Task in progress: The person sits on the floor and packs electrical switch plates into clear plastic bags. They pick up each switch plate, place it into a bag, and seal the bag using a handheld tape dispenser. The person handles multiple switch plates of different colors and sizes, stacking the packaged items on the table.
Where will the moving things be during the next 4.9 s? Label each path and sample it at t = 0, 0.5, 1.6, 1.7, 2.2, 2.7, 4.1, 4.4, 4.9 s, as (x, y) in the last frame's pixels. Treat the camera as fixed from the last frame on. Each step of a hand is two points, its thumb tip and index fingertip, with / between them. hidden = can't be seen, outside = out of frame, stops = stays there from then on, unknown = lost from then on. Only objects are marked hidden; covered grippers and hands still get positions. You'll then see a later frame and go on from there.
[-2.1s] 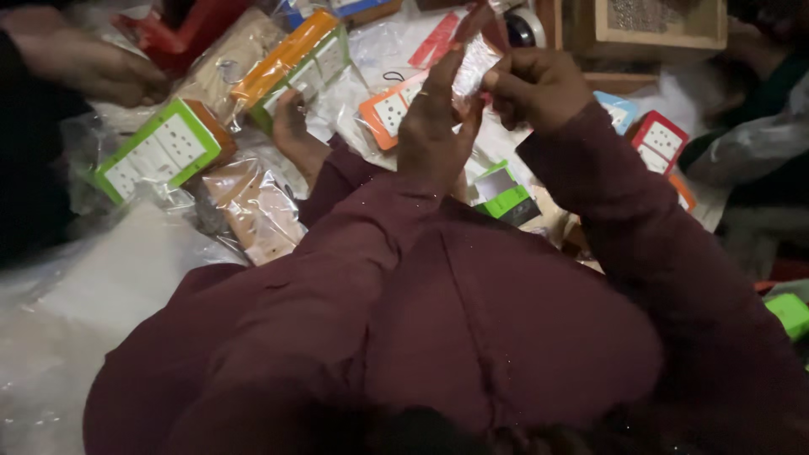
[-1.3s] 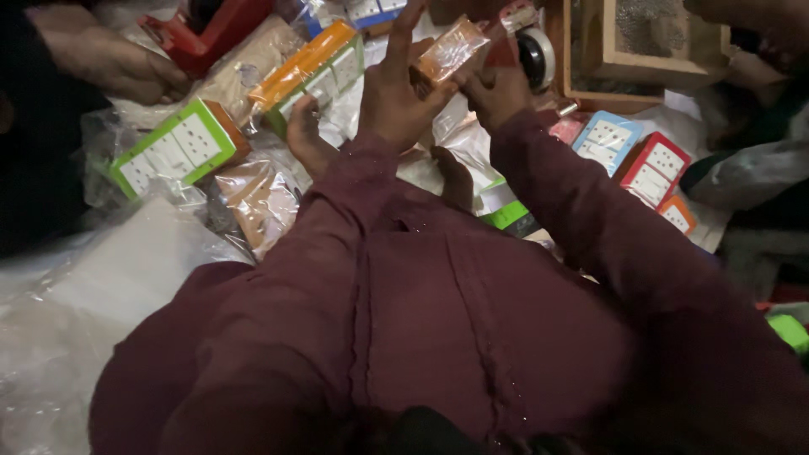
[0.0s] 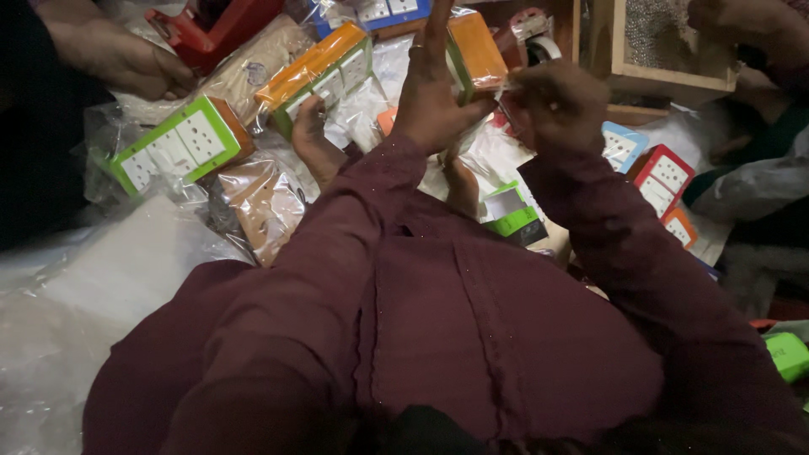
green-faced switch board with orange wooden sides in a clear bag: (471, 59) (466, 58) (476, 66) (477, 68) (476, 68) (476, 63) (464, 53) (451, 46) (467, 43)
left hand: (493, 103)/outside (492, 109)/outside (504, 113)/outside (504, 113)/(443, 2) (492, 97)/(437, 4) (489, 90)/(446, 7) (477, 80)/outside (469, 66)/outside (477, 67)/outside
right hand: (520, 83)/(514, 77) (500, 104)/(514, 95) (505, 107)/(502, 96) (506, 108)/(502, 94) (576, 88)/(572, 87) (565, 126)/(562, 103) (549, 123)/(550, 126) (523, 115)/(514, 111) (491, 98)/(488, 88)

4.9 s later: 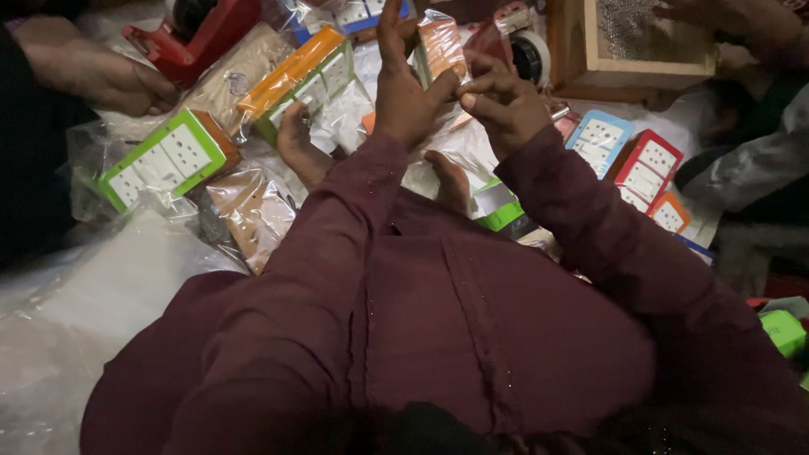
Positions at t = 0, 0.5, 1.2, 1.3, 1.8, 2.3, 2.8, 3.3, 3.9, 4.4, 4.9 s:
green-faced switch board with orange wooden sides in a clear bag: (439, 53) (451, 56) (441, 59) (444, 60) (468, 94) (478, 92) (478, 96) (477, 95) (426, 96) (426, 84) (427, 79)
left hand: (453, 76)/outside (475, 104)/(410, 2) (452, 80)/outside (458, 84)/outside (482, 158)/(461, 28) (491, 142)/(483, 35) (483, 143)/(496, 58) (479, 132)/(495, 58) (473, 136)/(516, 136) (459, 133)/(505, 126) (478, 125)/(495, 95)
right hand: (468, 106)/(464, 96) (466, 103)/(460, 78) (449, 123)/(467, 48) (440, 126)/(463, 36) (474, 92)/(471, 54) (518, 70)/(516, 53) (545, 94)/(538, 92) (556, 125)/(552, 127) (505, 94)/(502, 106) (483, 95)/(487, 114) (484, 119)/(492, 131)

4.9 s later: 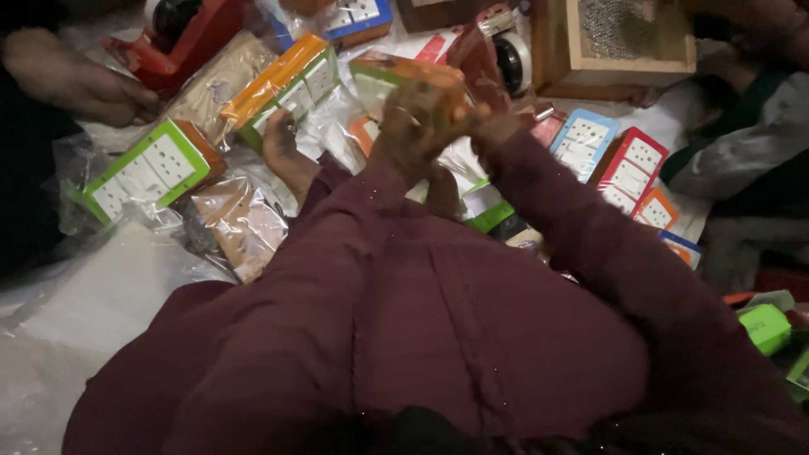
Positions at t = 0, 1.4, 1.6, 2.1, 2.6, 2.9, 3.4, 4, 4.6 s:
green-faced switch board with orange wooden sides in a clear bag: (407, 88) (417, 84) (414, 88) (433, 98) (441, 106) (442, 106) (439, 91) (431, 85) (415, 85)
left hand: (459, 133)/(474, 104) (412, 139)/(400, 57) (409, 142)/(400, 58) (422, 149)/(427, 67) (422, 155)/(411, 63) (424, 154)/(408, 64) (428, 135)/(394, 56) (426, 130)/(386, 51) (410, 128)/(364, 47)
right hand: (466, 126)/(474, 137) (548, 82)/(544, 75) (529, 96)/(529, 91) (542, 128)/(544, 109) (548, 155)/(546, 146) (488, 141)/(494, 150) (427, 122)/(451, 142) (426, 113)/(437, 126) (405, 112)/(421, 125)

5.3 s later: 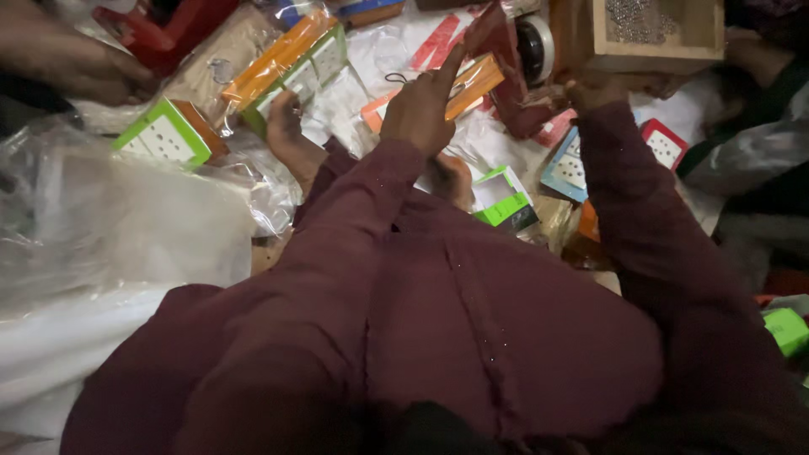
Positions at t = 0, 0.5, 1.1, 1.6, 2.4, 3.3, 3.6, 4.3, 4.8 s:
green-faced switch board with orange wooden sides in a clear bag: (463, 86) (465, 84) (469, 85) (466, 79) (439, 110) (421, 92) (415, 120) (645, 203) (738, 218)
left hand: (441, 118)/(457, 40) (452, 116)/(454, 34) (452, 114)/(462, 39) (455, 107)/(439, 23) (429, 100)/(377, 18) (426, 127)/(400, 42) (422, 155)/(422, 54) (417, 121)/(387, 28) (393, 124)/(380, 60)
right hand: (567, 78)/(568, 78) (561, 106)/(566, 103) (509, 109)/(509, 110) (469, 77)/(487, 103) (448, 84)/(469, 96) (438, 115)/(438, 59) (426, 161)/(416, 80) (662, 239)/(683, 169) (416, 185)/(430, 160)

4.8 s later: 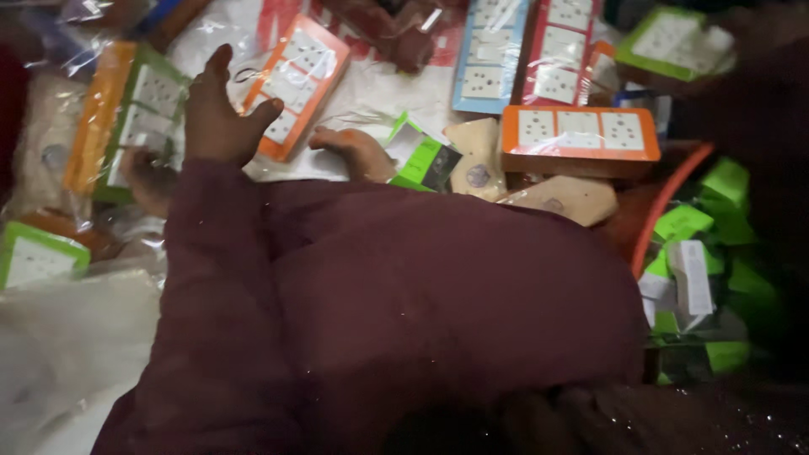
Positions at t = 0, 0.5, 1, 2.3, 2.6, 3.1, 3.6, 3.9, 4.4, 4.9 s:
green-faced switch board with orange wooden sides in a clear bag: (676, 45) hidden hidden (662, 64) stops
green-faced switch board with orange wooden sides in a clear bag: (129, 120) (112, 147) (129, 91) outside (250, 63) (285, 40) (284, 35) (284, 37) (273, 28) (247, 18)
left hand: (275, 111)/(221, 48) (158, 59)/(120, 58) (148, 127)/(90, 84) (265, 4)/outside outside (287, 80)/outside (256, 80)/outside (261, 84)/outside (211, 63)/(193, 18) (186, 74)/(175, 31)
right hand: (320, 169)/(320, 137) (349, 151)/(337, 119) (425, 119)/(392, 66) outside (285, 37)/(257, 18) outside outside outside outside outside

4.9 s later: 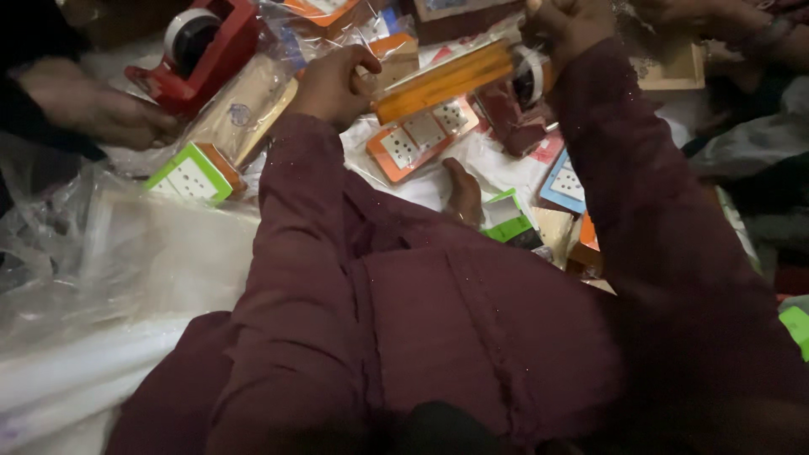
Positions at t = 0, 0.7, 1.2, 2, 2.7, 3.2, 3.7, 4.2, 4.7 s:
green-faced switch board with orange wooden sides in a clear bag: (444, 81) (445, 95) (439, 95) (436, 90) (441, 91) (431, 94) (423, 102) (425, 114) (424, 116)
left hand: (364, 98)/(374, 68) (376, 115)/(383, 79) (377, 109)/(380, 75) (374, 114)/(364, 46) (394, 88)/(407, 63) (411, 100)/(423, 70) (410, 104)/(427, 56) (416, 102)/(433, 66) (421, 119)/(437, 50)
right hand: (533, 2)/(533, 12) (532, 31)/(520, 33) (520, 71)/(515, 64) (529, 9)/(521, 2) (510, 29)/(502, 36) (445, 98)/(437, 71) (434, 108)/(432, 101) (428, 119)/(436, 114) (428, 120)/(421, 106)

